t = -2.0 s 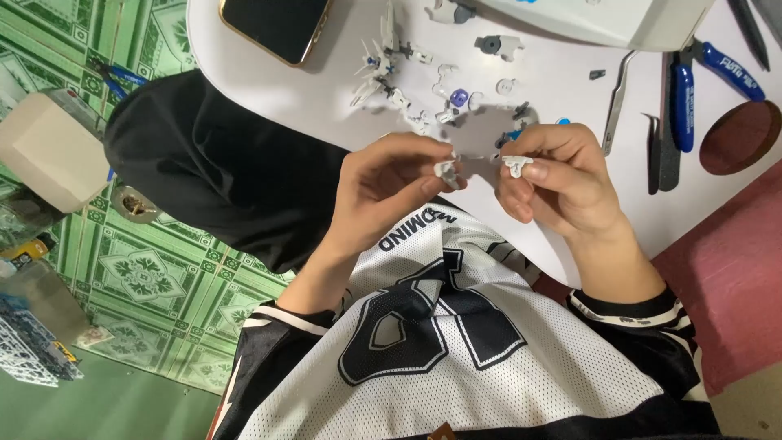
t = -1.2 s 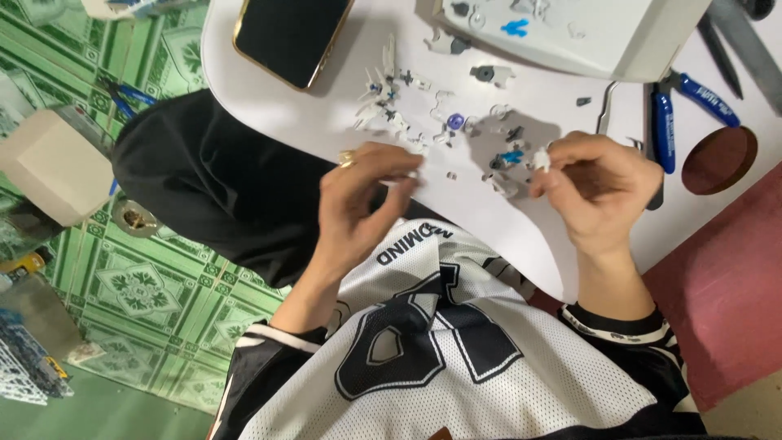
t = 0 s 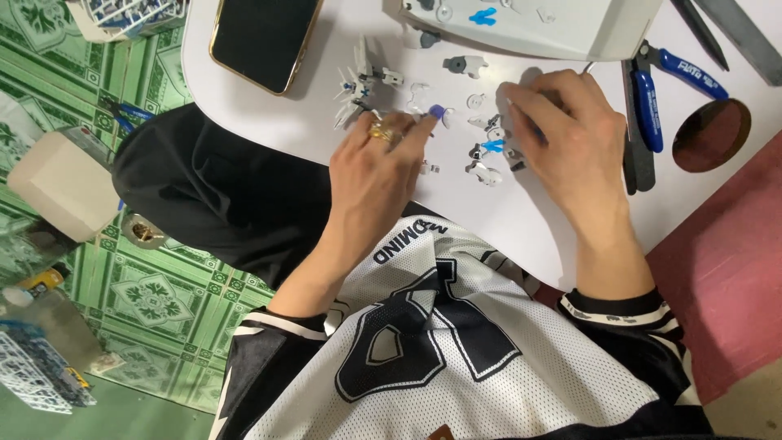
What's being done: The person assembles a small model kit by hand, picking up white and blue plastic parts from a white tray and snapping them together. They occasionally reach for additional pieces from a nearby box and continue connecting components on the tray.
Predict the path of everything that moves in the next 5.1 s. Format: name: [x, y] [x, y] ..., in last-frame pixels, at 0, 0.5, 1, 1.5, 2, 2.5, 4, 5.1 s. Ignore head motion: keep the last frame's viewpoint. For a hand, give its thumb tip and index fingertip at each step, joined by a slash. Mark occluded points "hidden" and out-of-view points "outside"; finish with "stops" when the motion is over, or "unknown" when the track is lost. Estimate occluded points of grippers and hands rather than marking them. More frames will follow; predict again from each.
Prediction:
white and gray model core piece: [436, 146] [467, 176] [496, 188] [502, 192] [501, 191] [488, 181] [403, 159] [434, 166]
white model shell half: hidden [503, 182] [519, 187] [517, 192] [512, 193] [500, 182] [563, 97] hidden
left hand: [406, 134]/[431, 109] [460, 186]/[463, 160] [487, 202]/[492, 177] [494, 210]/[495, 183] [496, 210]/[496, 188] [475, 190]/[485, 165] [397, 170]/[399, 148] [426, 176]/[438, 149]
right hand: [519, 97]/[506, 89] [502, 194]/[505, 169] [520, 202]/[522, 176] [512, 208]/[530, 185] [499, 205]/[523, 189] [501, 191]/[507, 170] [563, 91]/[545, 96] [503, 126]/[497, 116]

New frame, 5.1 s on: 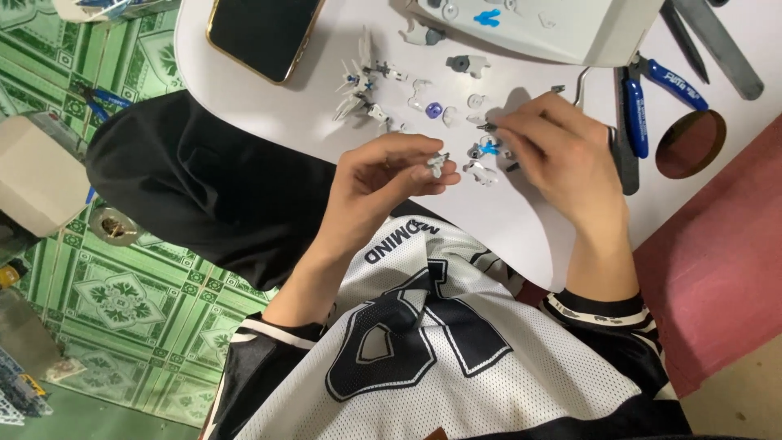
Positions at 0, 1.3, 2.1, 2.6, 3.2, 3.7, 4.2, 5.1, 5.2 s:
white and gray model core piece: [436, 163] [487, 197] [486, 195] [484, 190] [483, 176] [385, 141] [435, 198] [425, 226] [424, 223]
tiny dark gray joint piece: [487, 126] [498, 193] [494, 196] [495, 187] [511, 203] [522, 213] [520, 216] [439, 229] [438, 229]
left hand: [429, 172]/[442, 146] [485, 220]/[488, 178] [476, 208]/[485, 181] [476, 202]/[483, 175] [481, 200]/[487, 161] [389, 158]/[376, 128] [431, 213]/[434, 182] [424, 245]/[427, 204] [423, 243]/[429, 202]
right hand: [500, 127]/[495, 118] [504, 187]/[505, 194] [503, 195]/[505, 186] [502, 191]/[503, 179] [510, 173]/[504, 170] [564, 154]/[558, 156] [530, 221]/[528, 212] [450, 230]/[461, 224] [453, 228]/[461, 221]

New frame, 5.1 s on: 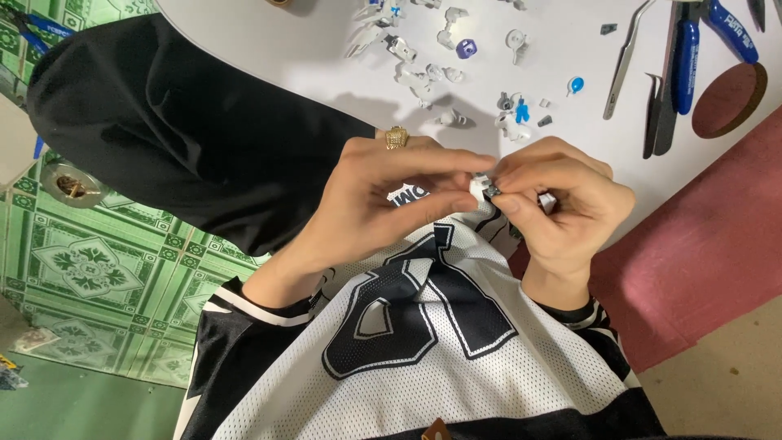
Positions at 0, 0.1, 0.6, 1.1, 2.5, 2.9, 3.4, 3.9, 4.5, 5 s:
white and gray model core piece: [480, 187] [479, 184] [490, 180] [499, 189] [500, 177] [483, 160] [442, 179] [439, 194] [493, 187] [507, 195]
white model shell half: hidden hidden hidden hidden [576, 153] [540, 162] [479, 171] [468, 187] [509, 189] [519, 195]
tiny dark gray joint piece: [492, 191] [490, 190] [499, 186] [508, 191] [520, 175] [493, 168] [421, 200] hidden hidden hidden
left hand: [475, 210]/[487, 161] [474, 207]/[489, 157] [483, 199]/[498, 152] [491, 206]/[507, 168] [489, 188]/[505, 162] [474, 180]/[484, 144] [437, 202]/[439, 160] [438, 213]/[435, 171] [487, 212]/[497, 172] [508, 220]/[514, 189]
right hand: [494, 191]/[505, 184] [497, 189]/[503, 181] [506, 186]/[506, 176] [507, 196]/[516, 181] [561, 151]/[568, 137] [525, 166]/[543, 145] [448, 187]/[505, 159] [443, 193]/[481, 177] [506, 182]/[521, 188] [506, 176]/[522, 191]

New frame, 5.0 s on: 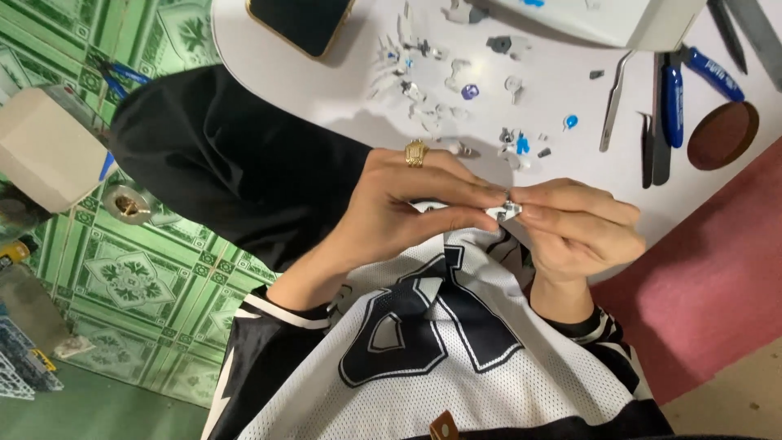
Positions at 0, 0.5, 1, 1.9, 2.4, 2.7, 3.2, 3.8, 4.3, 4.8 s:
white and gray model core piece: [503, 210] [503, 166] [508, 189] [457, 290] [460, 289] [421, 218] [410, 162] [439, 177] [456, 179] [470, 194]
white model shell half: [513, 210] [509, 165] [510, 190] [461, 290] [462, 289] [422, 218] [411, 161] [440, 177] [458, 179] [472, 194]
pointed white armor piece: [462, 148] [462, 148] [462, 148] [462, 148] [462, 148] [462, 148] [474, 169] [491, 196] [499, 201] [525, 205]
left hand: [502, 229]/[504, 201] [498, 186]/[504, 168] [489, 213]/[495, 168] [457, 298]/[466, 286] [464, 304]/[470, 283] [427, 233]/[429, 204] [417, 180]/[421, 140] [451, 204]/[446, 151] [465, 206]/[469, 163] [478, 217]/[482, 172]
right hand: [505, 196]/[520, 209] [499, 203]/[522, 161] [510, 198]/[498, 174] [458, 293]/[437, 307] [458, 293]/[451, 306] [449, 217]/[449, 201] [453, 143]/[457, 130] [513, 194]/[500, 185] [525, 207]/[506, 185] [542, 218]/[523, 189]

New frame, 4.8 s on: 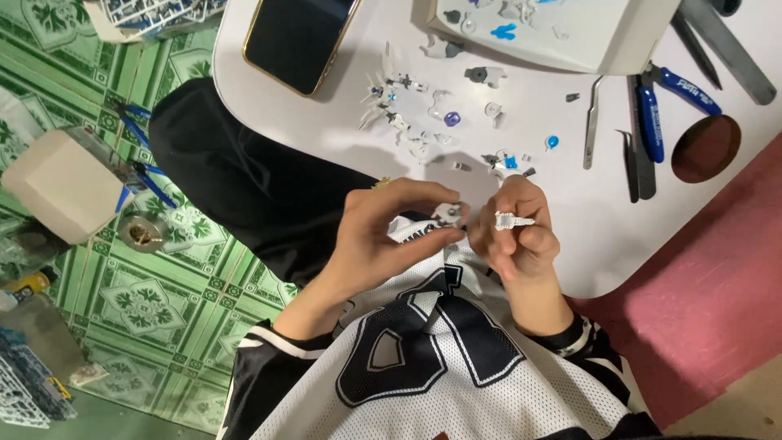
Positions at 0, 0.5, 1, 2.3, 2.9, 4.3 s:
white and gray model core piece: [450, 214] [457, 198] [447, 189] [391, 168] [389, 167] [398, 159]
white model shell half: [451, 214] [458, 199] [448, 190] [392, 168] [390, 167] [399, 159]
pointed white armor piece: [510, 221] [498, 205] [546, 192] [532, 116] [531, 114] [532, 121]
left hand: [459, 235]/[458, 193] [462, 222]/[462, 181] [453, 211]/[456, 164] [393, 180]/[395, 161] [395, 181]/[392, 160] [402, 176]/[399, 150]
right hand: [525, 234]/[506, 207] [503, 212]/[489, 201] [567, 183]/[551, 182] [530, 112]/[539, 105] [536, 111]/[538, 109] [526, 36]/outside

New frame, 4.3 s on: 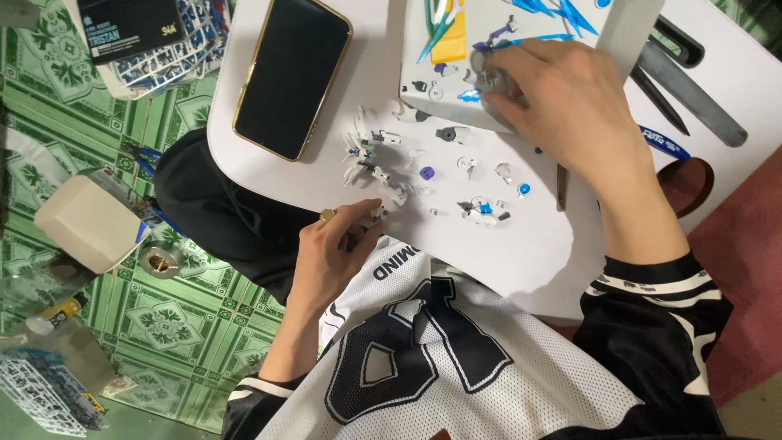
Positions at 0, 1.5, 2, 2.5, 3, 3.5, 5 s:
white and gray model core piece: [379, 214] [400, 267] [441, 269] [455, 287] [467, 268] [455, 254] [408, 224]
white model shell half: [380, 214] [403, 267] [443, 270] [457, 288] [470, 270] [458, 256] [409, 224]
small white cap piece: hidden [456, 249] [468, 272] [476, 278] [480, 260] [472, 241] [548, 156]
left hand: [383, 229]/[379, 207] [403, 288]/[399, 252] [444, 286]/[437, 257] [450, 302]/[453, 279] [463, 281]/[464, 252] [451, 266]/[456, 242] [400, 225]/[412, 211]
right hand: [494, 97]/[496, 66] [465, 254]/[452, 238] [475, 285]/[473, 256] [476, 279]/[488, 265] [486, 260]/[491, 254] [475, 247]/[480, 238] [565, 153]/[557, 153]

